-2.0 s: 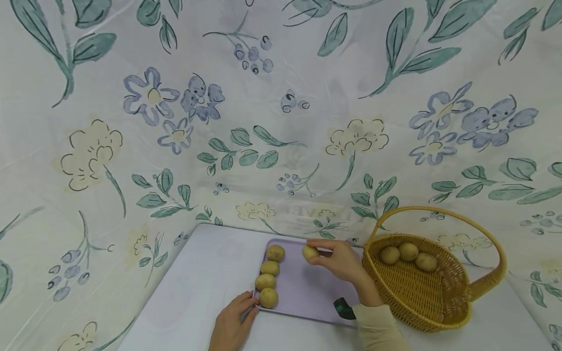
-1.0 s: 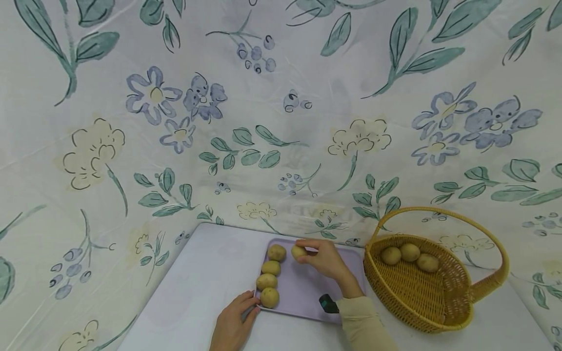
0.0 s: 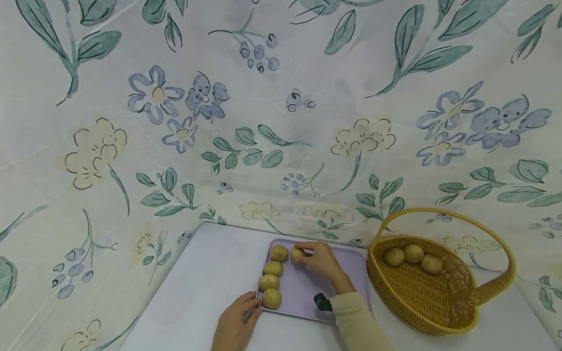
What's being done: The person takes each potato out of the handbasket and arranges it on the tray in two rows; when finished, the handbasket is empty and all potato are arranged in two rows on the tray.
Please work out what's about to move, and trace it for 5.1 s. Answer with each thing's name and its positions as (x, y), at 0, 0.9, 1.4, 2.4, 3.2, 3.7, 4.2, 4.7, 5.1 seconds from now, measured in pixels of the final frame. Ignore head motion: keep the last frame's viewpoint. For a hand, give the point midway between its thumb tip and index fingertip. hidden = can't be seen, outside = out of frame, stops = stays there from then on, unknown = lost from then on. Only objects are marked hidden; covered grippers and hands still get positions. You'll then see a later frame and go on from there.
right hand: (289, 254) (288, 255) (287, 254) (302, 247) (362, 255) (399, 259) (414, 262) (419, 259) (420, 262)

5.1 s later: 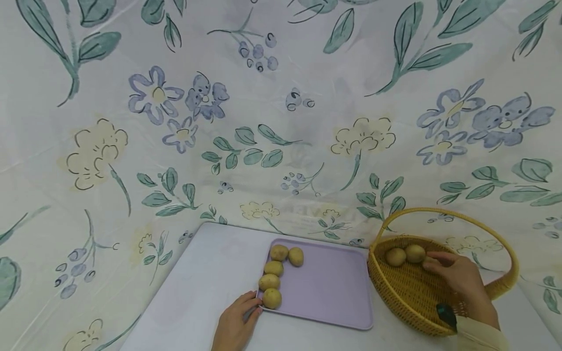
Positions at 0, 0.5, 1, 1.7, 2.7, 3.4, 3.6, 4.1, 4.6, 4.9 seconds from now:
round brownish potato: (430, 263) (430, 263) (434, 270) (431, 268) (426, 277) (423, 277) (422, 275) (418, 266) (411, 259) (401, 258)
right hand: (420, 258) (420, 263) (426, 260) (423, 260) (413, 268) (413, 270) (413, 268) (408, 261) (401, 254) (393, 252)

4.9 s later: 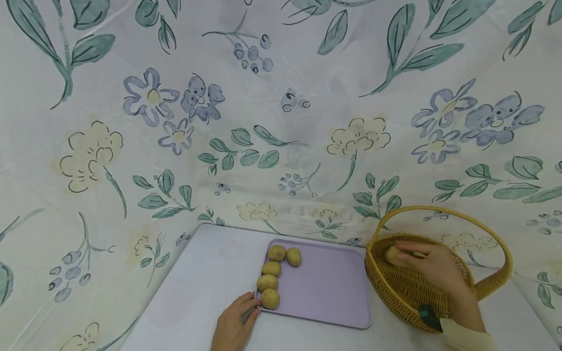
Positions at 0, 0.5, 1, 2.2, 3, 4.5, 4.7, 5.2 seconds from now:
round brownish potato: (397, 255) (376, 253) (360, 254) (322, 258) (296, 266) (289, 271) stops
right hand: (389, 250) (368, 248) (351, 251) (313, 256) (286, 263) (278, 270) (278, 269) (286, 263)

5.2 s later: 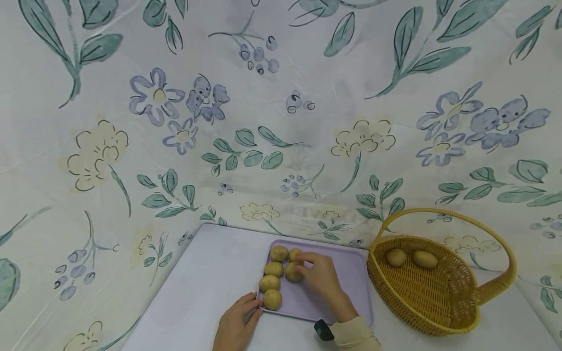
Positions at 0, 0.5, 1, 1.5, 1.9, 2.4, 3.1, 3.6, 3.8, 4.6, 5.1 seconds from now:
oval yellow potato: (425, 259) (425, 259) (425, 259) (425, 259) (425, 259) (424, 259) (428, 275) (429, 277) (427, 278) (426, 277) (422, 270)
right hand: (288, 264) (314, 255) (363, 252) (403, 249) (412, 250) (417, 250) (415, 260) (413, 269) (413, 270) (411, 270) (407, 265)

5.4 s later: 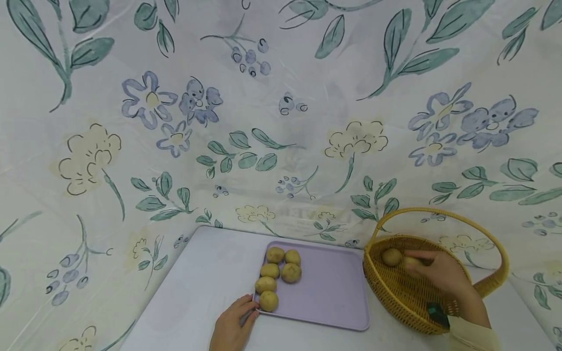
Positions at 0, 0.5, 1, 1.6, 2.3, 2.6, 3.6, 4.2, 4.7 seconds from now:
oval yellow potato: (413, 265) (402, 262) (382, 263) (356, 268) (323, 274) (308, 279) (289, 287) stops
right hand: (399, 260) (387, 258) (369, 260) (341, 266) (307, 274) (292, 279) (274, 287) stops

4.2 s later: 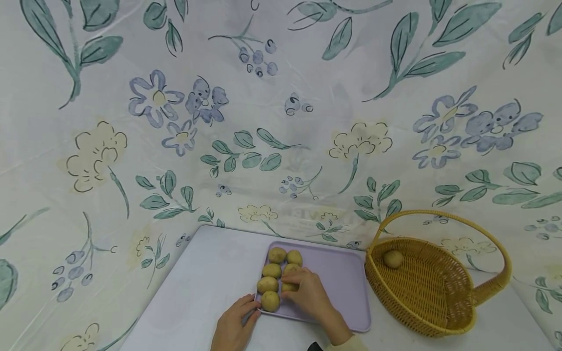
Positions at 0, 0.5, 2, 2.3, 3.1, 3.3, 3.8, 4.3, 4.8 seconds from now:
right hand: (275, 288) (275, 286) (319, 264) (348, 261) (396, 253) (396, 253) (393, 253) (390, 256) (389, 255)

